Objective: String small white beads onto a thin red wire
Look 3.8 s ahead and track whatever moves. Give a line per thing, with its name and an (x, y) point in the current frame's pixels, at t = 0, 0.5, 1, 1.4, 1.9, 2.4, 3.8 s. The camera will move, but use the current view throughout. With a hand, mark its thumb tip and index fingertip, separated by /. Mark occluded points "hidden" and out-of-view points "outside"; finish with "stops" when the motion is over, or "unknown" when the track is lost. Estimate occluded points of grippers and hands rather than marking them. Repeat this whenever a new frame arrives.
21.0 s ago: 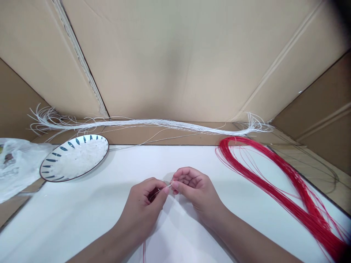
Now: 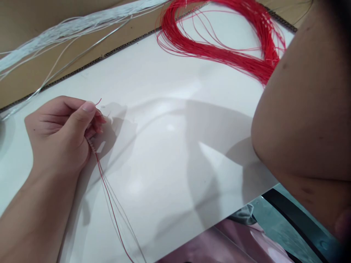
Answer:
thin red beading wire: (98, 157) (97, 158) (80, 160) (70, 162) (70, 160) (64, 166) (51, 163)
left hand: (96, 113)/(95, 112) (96, 112)/(95, 112) (68, 99)/(72, 113) (44, 93)/(62, 110) (54, 96)/(72, 110) (63, 103)/(76, 116) (64, 102)/(75, 120)

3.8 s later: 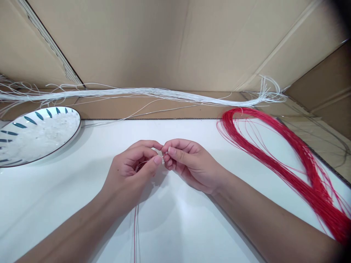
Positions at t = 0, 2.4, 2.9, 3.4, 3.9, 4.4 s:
thin red beading wire: (135, 210) hidden (131, 194) (137, 187) (136, 191) (135, 191)
right hand: (168, 148)/(165, 152) (31, 99)/(59, 119) (164, 133)/(168, 146) (163, 140)/(157, 152) (162, 143)/(159, 153) (161, 144)/(159, 154)

